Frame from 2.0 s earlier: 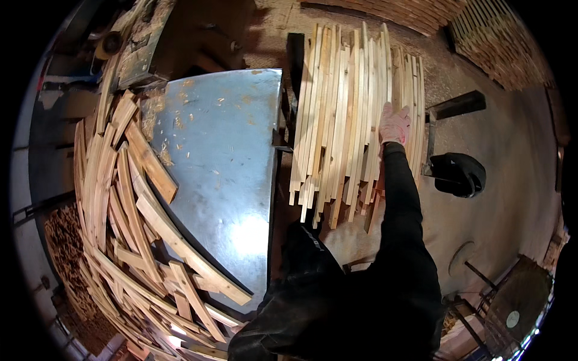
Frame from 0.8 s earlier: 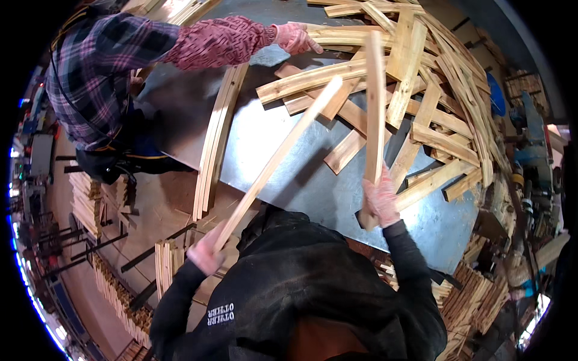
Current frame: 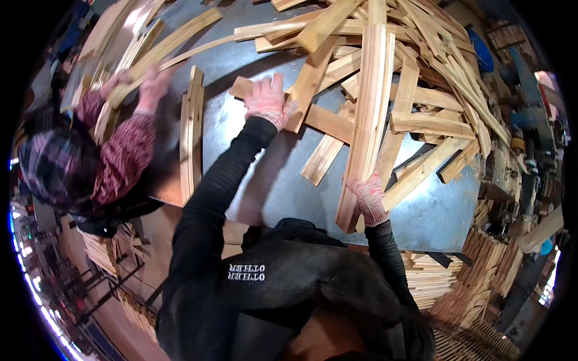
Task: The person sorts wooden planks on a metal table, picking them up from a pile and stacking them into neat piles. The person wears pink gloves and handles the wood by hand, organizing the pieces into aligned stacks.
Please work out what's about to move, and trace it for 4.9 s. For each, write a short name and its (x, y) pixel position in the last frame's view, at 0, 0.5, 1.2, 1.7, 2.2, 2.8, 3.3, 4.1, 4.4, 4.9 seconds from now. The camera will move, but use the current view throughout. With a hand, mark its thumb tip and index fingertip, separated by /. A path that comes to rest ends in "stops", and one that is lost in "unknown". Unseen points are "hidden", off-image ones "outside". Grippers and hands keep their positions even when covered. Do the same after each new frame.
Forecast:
pale wooden plank: (361, 126) (340, 125) (281, 145) (264, 147) (223, 158) (203, 149) (194, 155) (182, 167) stops
knotty wooden plank: (373, 126) (347, 124) (288, 144) (270, 147) (235, 159) (213, 149) (205, 154) (191, 167) stops
tan wooden plank: (309, 83) (309, 83) (345, 103) (279, 151) (248, 161) (227, 151) (220, 154) (206, 170) stops
reddish-brown wooden plank: (298, 110) (286, 108) (286, 108) (289, 110) (253, 153) (223, 153) (215, 144) (198, 166) stops
yellowish wooden plank: hidden hidden hidden hidden hidden (282, 48) (233, 86) (234, 97) (222, 103) (249, 125)
broad tan wooden planks: hidden hidden hidden hidden hidden hidden (239, 83) (301, 97) (290, 112) (240, 152)
left hand: (292, 105)/(277, 78) (289, 125)/(280, 115) (290, 169)/(294, 164) (278, 164)/(277, 158) (253, 184)/(224, 173) (233, 188)/(200, 172) (233, 185)/(194, 173) (262, 160)/(236, 136) (244, 163)/(242, 143) (257, 189)/(254, 179)
right hand: (346, 177)/(356, 161) (320, 148)/(333, 133) (338, 138)/(355, 110) (322, 136)/(330, 104) (262, 190)/(271, 184) (324, 76)/(341, 55) (228, 149)/(245, 119) (303, 117)/(321, 100) (294, 133)/(307, 120) (254, 167)/(270, 141)

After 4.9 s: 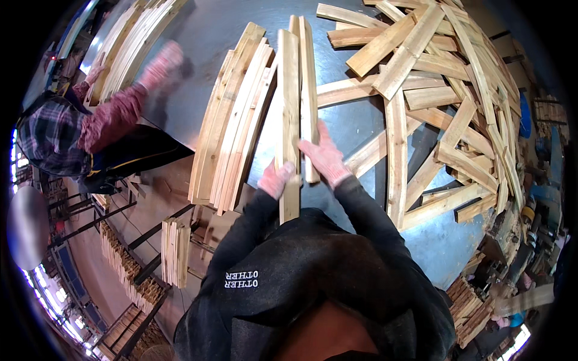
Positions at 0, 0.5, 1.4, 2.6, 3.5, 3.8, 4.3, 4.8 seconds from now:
yellowish wooden plank: (308, 99) (287, 107) hidden hidden hidden hidden hidden hidden
broad tan wooden planks: (289, 122) (279, 104) hidden hidden hidden hidden hidden hidden
bunch of pale wooden planks: hidden hidden (379, 89) (303, 130) (246, 109) (246, 109) (253, 96) (247, 90)
dark-edged wooden plank: hidden hidden hidden hidden (347, 80) (201, 77) (213, 93) (213, 93)
light wooden plank: hidden hidden hidden hidden hidden (457, 83) (320, 94) (257, 85)
left hand: (292, 165)/(289, 154) (268, 182)/(245, 165) (351, 141)/(348, 139) (321, 145)/(317, 139) (299, 158)/(290, 132) (196, 130)/(186, 125) (251, 147)/(222, 123) (255, 137)/(232, 104)
right hand: (300, 143)/(321, 123) (281, 161)/(284, 162) (374, 171)/(394, 145) (335, 180)/(335, 156) (338, 106)/(325, 87) (436, 73)/(449, 59) (305, 167)/(315, 158) (418, 126)/(447, 126)

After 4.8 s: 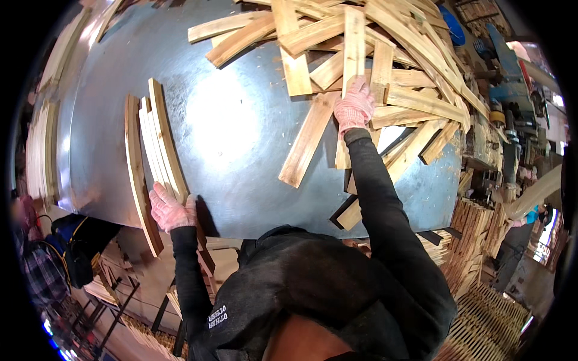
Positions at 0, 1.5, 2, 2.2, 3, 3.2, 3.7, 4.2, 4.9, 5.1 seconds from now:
bunch of pale wooden planks: (158, 162) (156, 163) (164, 184) (164, 184) (164, 184) (164, 184) (164, 184) (164, 184) (170, 191) (170, 183)
light wooden plank: (166, 149) (165, 159) (170, 176) (170, 176) (170, 176) (170, 176) (170, 176) (170, 176) hidden hidden
knotty wooden plank: (352, 77) (176, 165) (177, 174) (177, 174) (177, 174) (177, 174) (177, 174) (177, 174) hidden hidden
broad yellowish wooden plank: hidden (332, 86) (191, 156) (191, 156) (191, 156) (191, 156) (191, 156) (196, 151) (188, 183) (186, 178)
tan wooden planks: hidden hidden (354, 98) (297, 116) (240, 143) (255, 147) (228, 156) (254, 146) (201, 180) (197, 176)
pale wooden plank: hidden hidden hidden hidden hidden (355, 119) (286, 86) (257, 136) (206, 179) (202, 175)
left hand: (191, 195)/(155, 181) (193, 207)/(155, 202) (300, 129)/(284, 109) (316, 137)/(313, 130) (233, 136)/(230, 137) (243, 136)/(239, 139) (234, 145)/(214, 153) (222, 184)/(194, 179) (195, 231)/(181, 231) (195, 233)/(180, 230)
right hand: (335, 94)/(365, 78) (315, 79)/(354, 68) (361, 88)/(385, 79) (351, 99)/(361, 81) (294, 146)/(296, 140) (308, 104)/(302, 96) (273, 86)/(283, 73) (230, 134)/(242, 113) (182, 177)/(192, 151) (185, 178)/(198, 155)

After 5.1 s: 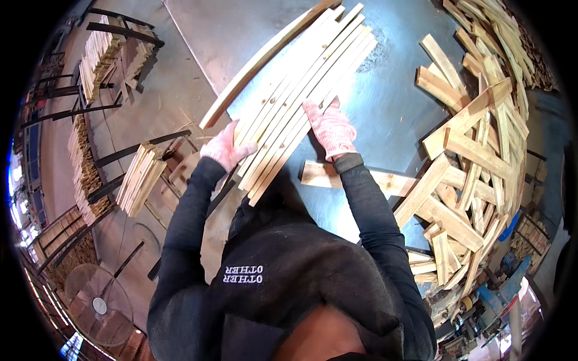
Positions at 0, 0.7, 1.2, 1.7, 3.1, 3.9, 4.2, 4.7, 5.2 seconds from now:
bunch of pale wooden planks: (289, 90) (271, 103) (271, 97) (271, 97) (281, 104) (278, 89) stops
dark-edged wooden plank: (264, 60) (264, 60) (264, 60) (264, 60) (264, 60) (264, 60) (264, 60) (263, 8) outside
broad yellowish wooden plank: (303, 104) (291, 110) hidden hidden hidden hidden hidden hidden hidden
tan wooden planks: (307, 113) (300, 119) (302, 115) (302, 115) (298, 122) hidden hidden hidden hidden
pale wooden plank: (313, 119) (308, 128) (314, 121) (314, 121) (312, 131) (312, 156) stops
broad pale wooden plank: hidden hidden (324, 28) (202, 63) (240, 55) (240, 55) (240, 55) (265, 15) (256, 1)
broad knotty wooden plank: hidden hidden hidden hidden hidden (295, 133) (332, 87) (435, 26) (264, 11)
left hand: (253, 146)/(235, 124) (219, 179)/(238, 175) (196, 101)/(195, 72) (219, 67)/(217, 65) (232, 184)/(255, 181) (250, 200)/(242, 181) (212, 75)/(177, 58) (241, 72)/(232, 38) (222, 68)/(212, 34)
right hand: (306, 106)/(328, 103) (346, 18)/(367, 7) (386, 82)/(387, 64) (223, 68)/(241, 59) (366, 38)/(378, 25) (332, 97)/(314, 70) (399, 65)/(380, 29) outside (274, 2)/(285, 10)

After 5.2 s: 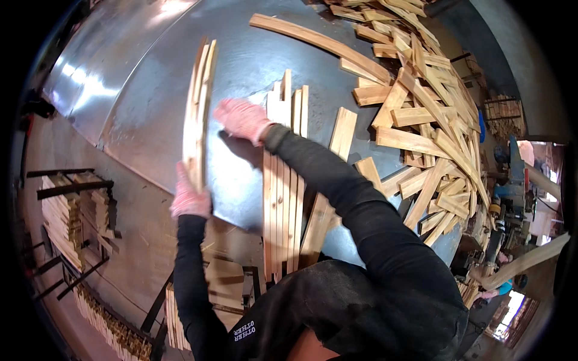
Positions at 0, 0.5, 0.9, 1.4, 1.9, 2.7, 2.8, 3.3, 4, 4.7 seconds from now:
bunch of pale wooden planks: (282, 180) (276, 152) (275, 154) (275, 154) (268, 161) (260, 179) stops
dark-edged wooden plank: (191, 113) (167, 127) stops
pale wooden plank: (327, 185) (327, 185) (327, 185) (302, 155) (279, 168) (268, 178) stops
broad pale wooden plank: (199, 115) (174, 131) stops
broad knotty wooden plank: (205, 117) (180, 133) stops
long tan wooden plank: (323, 43) (308, 39) (333, 20) (284, 152) (277, 163) (278, 183) (278, 183) hidden hidden hidden
knotty tan wooden plank: hidden hidden hidden (420, 135) (376, 174) (303, 173) stops
long yellowish wooden plank: hidden hidden hidden hidden hidden (345, 158) (338, 156) (341, 176) (348, 174) (230, 34)
reddish wooden plank: hidden hidden hidden (363, 207) (363, 207) (372, 168) (357, 168) (333, 180) (352, 182) (342, 158)
tan wooden plank: hidden hidden hidden hidden hidden hidden hidden (387, 135) (359, 169) (354, 158)
left hand: (205, 192)/(175, 164) (293, 220)/(257, 188) (334, 218)/(323, 184) (316, 214)/(321, 200) (282, 220)/(269, 193) (335, 216)/(326, 204) (335, 216)/(321, 205) (345, 231)/(345, 210) (367, 232)/(359, 222) (216, 74)/(203, 74)
right hand: (217, 108)/(225, 109) (349, 69)/(361, 57) (376, 71)/(382, 71) (394, 128)/(423, 130) (379, 221)/(396, 198) (380, 164)/(370, 163) (357, 175)/(353, 170) (408, 153)/(411, 127) (359, 172)/(353, 161) (360, 178)/(361, 156)

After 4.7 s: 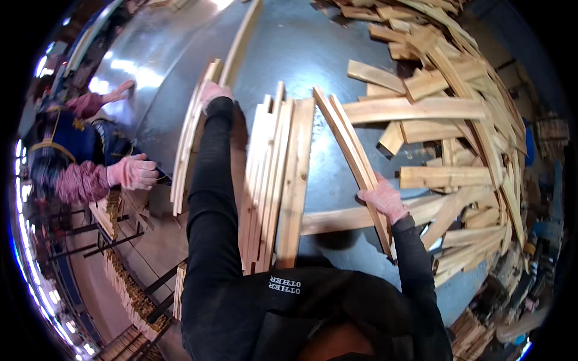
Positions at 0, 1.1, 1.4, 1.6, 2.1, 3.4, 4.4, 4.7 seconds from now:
bunch of pale wooden planks: (262, 180) (262, 180) (262, 180) (259, 177) (263, 183) (259, 169) stops
knotty tan wooden plank: (294, 180) (294, 180) (294, 176) (286, 172) (282, 186) (273, 174) stops
long yellowish wooden plank: (237, 50) (229, 78) (229, 78) (229, 78) (229, 78) (229, 78) hidden hidden
reddish wooden plank: (352, 171) (336, 180) (328, 175) (325, 172) (295, 179) (280, 175) stops
tan wooden plank: (363, 173) (346, 182) (339, 186) (337, 183) (306, 190) (284, 178) stops
golden wooden plank: hidden hidden hidden hidden hidden (338, 110) (327, 183) (319, 188)
left hand: (225, 87)/(215, 88) (350, 240)/(339, 205) (303, 242)/(264, 209) (283, 235)/(258, 207) (257, 209)/(230, 184) (331, 163)/(328, 146) (344, 216)/(343, 204) (331, 221)/(327, 210)
right hand: (360, 195)/(370, 171) (344, 206)/(347, 187) (334, 209)/(325, 199) (324, 207)/(320, 202) (285, 213)/(295, 194) (347, 169)/(351, 150) (374, 163)/(396, 138) (409, 159)/(417, 133)

